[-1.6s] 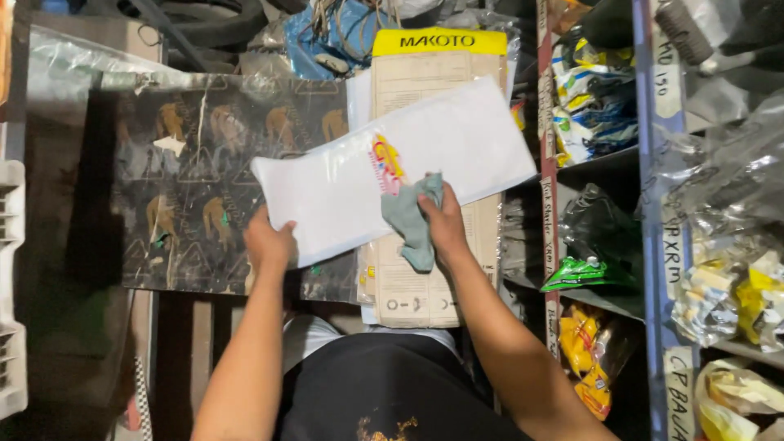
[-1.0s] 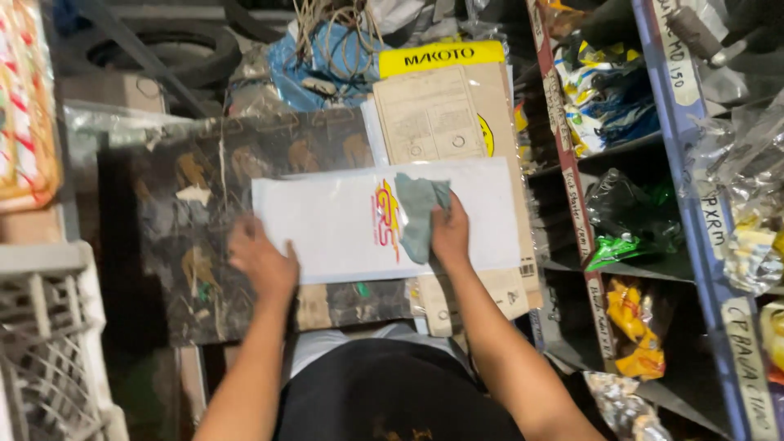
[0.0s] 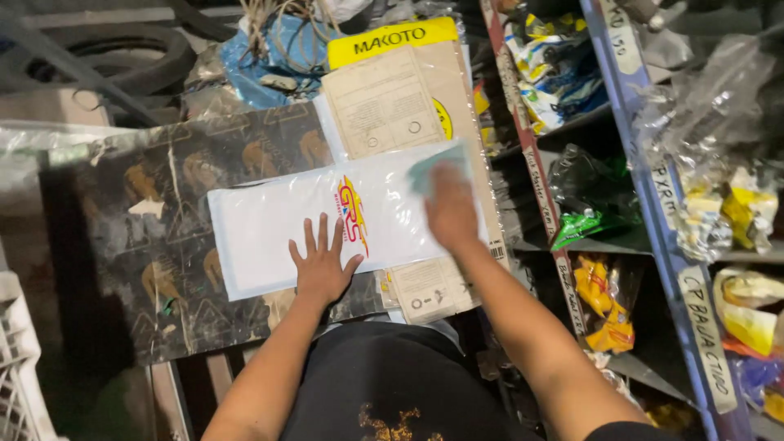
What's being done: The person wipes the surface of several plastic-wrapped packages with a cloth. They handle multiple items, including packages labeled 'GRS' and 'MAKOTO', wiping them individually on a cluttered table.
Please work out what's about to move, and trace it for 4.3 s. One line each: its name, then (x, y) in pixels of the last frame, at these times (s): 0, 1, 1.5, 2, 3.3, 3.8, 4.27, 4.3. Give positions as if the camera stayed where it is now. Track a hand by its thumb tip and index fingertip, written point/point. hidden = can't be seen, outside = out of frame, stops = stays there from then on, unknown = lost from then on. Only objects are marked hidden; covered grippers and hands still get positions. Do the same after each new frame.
gray-green wiping cloth: (439, 173) (430, 162) (396, 165) (352, 209) (278, 213) (323, 187) (314, 189) (322, 191)
left hand: (361, 256)/(340, 222) (334, 266)/(293, 211) (336, 266)/(293, 211) (337, 267)/(293, 213) (270, 296)/(267, 257) (254, 313)/(268, 271) stops
right hand: (429, 201)/(437, 171) (411, 180)/(425, 156) (389, 188)/(393, 166) (339, 242)/(346, 215) (266, 247)/(267, 219) (301, 211)/(312, 186) (304, 219)/(308, 191) (311, 217)/(318, 188)

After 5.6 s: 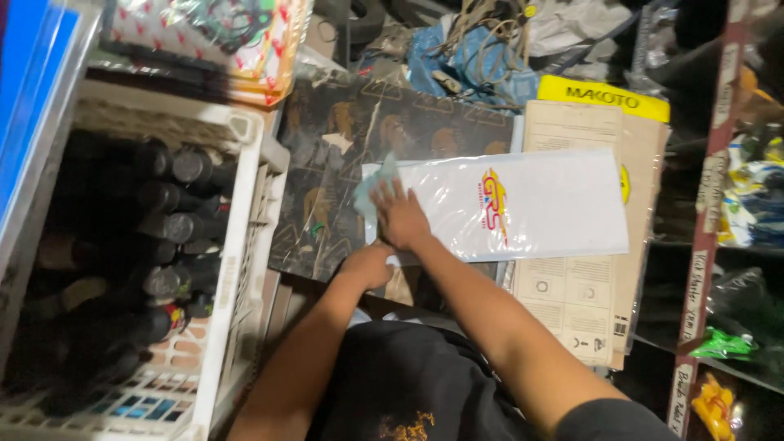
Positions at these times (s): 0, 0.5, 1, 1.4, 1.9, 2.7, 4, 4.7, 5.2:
white GRS gasket package in clear plastic: (495, 205) (496, 207) (498, 213) (499, 214) (490, 210) (493, 210) (493, 202) (562, 264) (496, 259)
gray-green wiping cloth: (379, 191) (537, 216) (493, 235) (590, 249) (567, 251) (423, 247) (589, 234) (636, 208) (574, 227)
left hand: (393, 266)/(394, 253) (393, 244)/(387, 225) (399, 246)/(390, 228) (417, 262)/(400, 240) (401, 246)/(387, 238) (388, 219)/(384, 209) (472, 254)/(494, 230) (552, 209)/(537, 203) (458, 252)/(450, 224)
right hand: (379, 215)/(372, 191) (510, 231)/(522, 227) (484, 256)/(483, 235) (564, 254)/(586, 236) (567, 250)/(582, 230) (433, 248)/(427, 223) (595, 234)/(600, 228) (675, 211)/(683, 197) (575, 262)/(577, 251)

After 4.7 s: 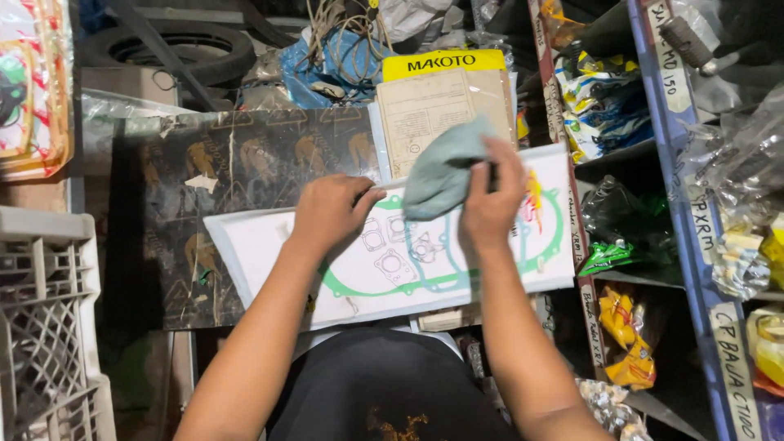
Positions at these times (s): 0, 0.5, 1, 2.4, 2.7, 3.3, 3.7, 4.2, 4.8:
white GRS gasket package in clear plastic: (402, 243) (381, 251) (382, 245) (382, 236) (377, 238) (391, 245) (396, 253) stops
gray-green wiping cloth: (446, 169) (447, 196) (468, 205) (431, 229) (519, 228) (530, 271) (470, 298) (384, 285) (379, 249)
left hand: (378, 193)/(370, 191) (340, 256)/(328, 231) (343, 250)/(328, 209) (352, 278)/(331, 226) (350, 275)/(326, 225) (357, 290)/(331, 251) (346, 304)/(334, 269) (337, 316)/(329, 280) (329, 304)/(330, 279)
right hand: (477, 161)/(481, 146) (457, 229)/(458, 218) (414, 218)/(432, 191) (394, 259)/(398, 226) (486, 223)/(509, 201) (497, 269)/(521, 248) (437, 307)/(450, 287) (355, 332)/(355, 298) (371, 308)/(355, 278)

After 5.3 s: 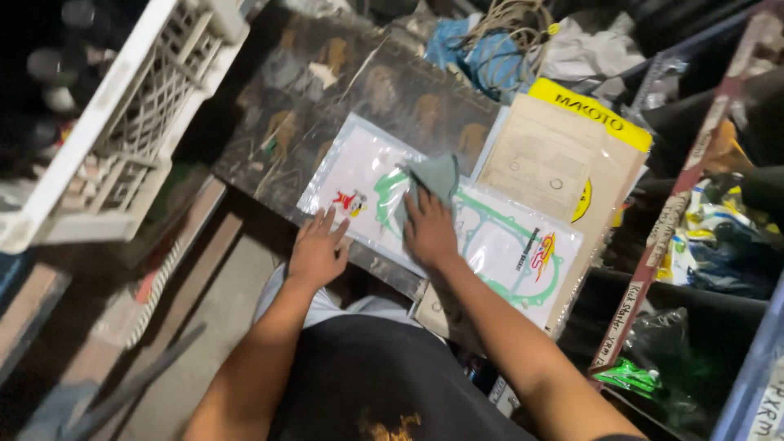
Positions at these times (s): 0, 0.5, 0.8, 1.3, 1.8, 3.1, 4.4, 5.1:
white GRS gasket package in clear plastic: (441, 218) (447, 218) (444, 214) (445, 215) (441, 207) (435, 222) (429, 227) (430, 231)
gray-green wiping cloth: (431, 184) (414, 147) (344, 148) (389, 129) (324, 162) (392, 171) (462, 251) (546, 308)
left hand: (343, 249)/(345, 223) (341, 253)/(347, 221) (338, 252)/(345, 221) (336, 244)/(346, 221) (326, 240)/(335, 230) (305, 226)/(307, 227) (392, 223)/(390, 206) (477, 202)/(452, 196)
right hand: (405, 222)/(405, 193) (395, 175)/(407, 143) (355, 196)/(342, 171) (363, 166)/(359, 144) (328, 229)/(330, 220) (361, 213)/(354, 191) (420, 290)/(423, 270) (526, 318)/(517, 322)

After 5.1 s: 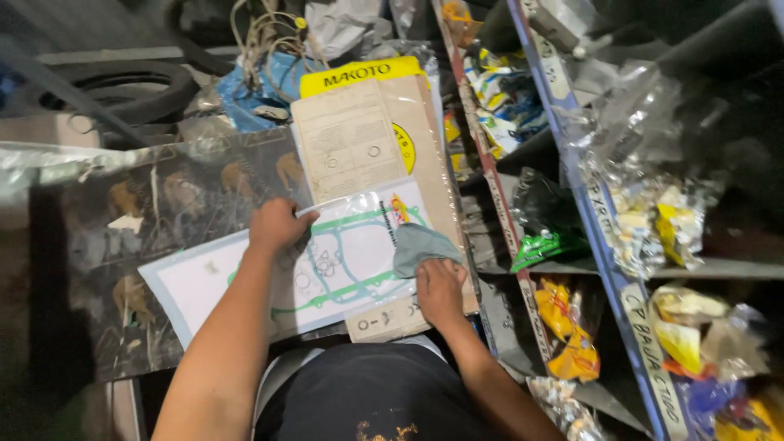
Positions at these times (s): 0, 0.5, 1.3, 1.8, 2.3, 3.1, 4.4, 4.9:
white GRS gasket package in clear plastic: (300, 267) (284, 203) outside outside outside outside outside outside
gray-green wiping cloth: (424, 250) (417, 213) (359, 234) stops
left hand: (314, 214)/(294, 226) (238, 172)/(242, 177) outside (63, 220)/(81, 218) (20, 227)/(38, 214) outside/(12, 186) outside/(12, 200) (91, 251)/(90, 251)
right hand: (419, 269)/(417, 276) (402, 241)/(403, 243) (234, 211)/(237, 206) (73, 175)/(86, 178) (56, 150)/(88, 131) (61, 183)/(70, 166) (24, 183)/(63, 152) outside

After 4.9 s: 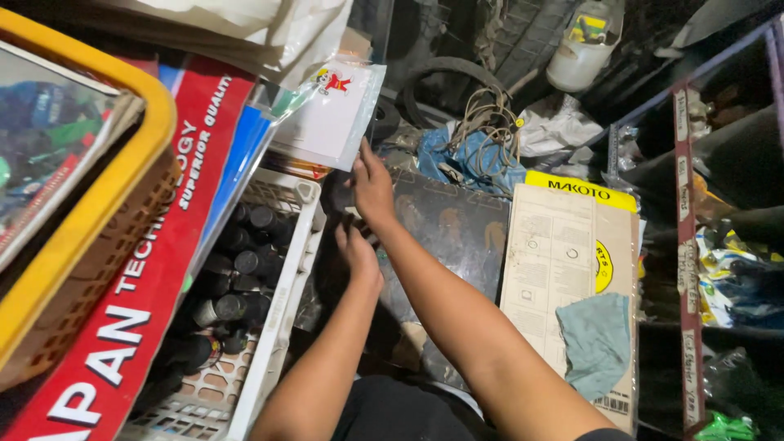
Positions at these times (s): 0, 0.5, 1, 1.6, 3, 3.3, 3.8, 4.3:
white GRS gasket package in clear plastic: (292, 103) (370, 97) stops
gray-green wiping cloth: (595, 342) (595, 342) (628, 331) (648, 358) (616, 325) (520, 296) (561, 307) (641, 334)
long beige package with printed diagrams: (546, 296) (546, 296) (570, 294) (585, 323) (523, 301) (537, 305) (522, 306) (517, 301)
left hand: (353, 218)/(341, 214) (434, 261)/(434, 260) (506, 304)/(496, 292) (512, 275)/(518, 264) (470, 325)/(466, 269) (469, 327)/(462, 277) (469, 326)/(465, 269) (471, 326)/(469, 270)
right hand: (357, 161)/(360, 137) (460, 241)/(465, 227) (587, 345)/(609, 332) (654, 359)/(651, 352) (589, 320)/(614, 309) (488, 300)/(495, 275) (538, 298)/(557, 288) (626, 327)/(645, 326)

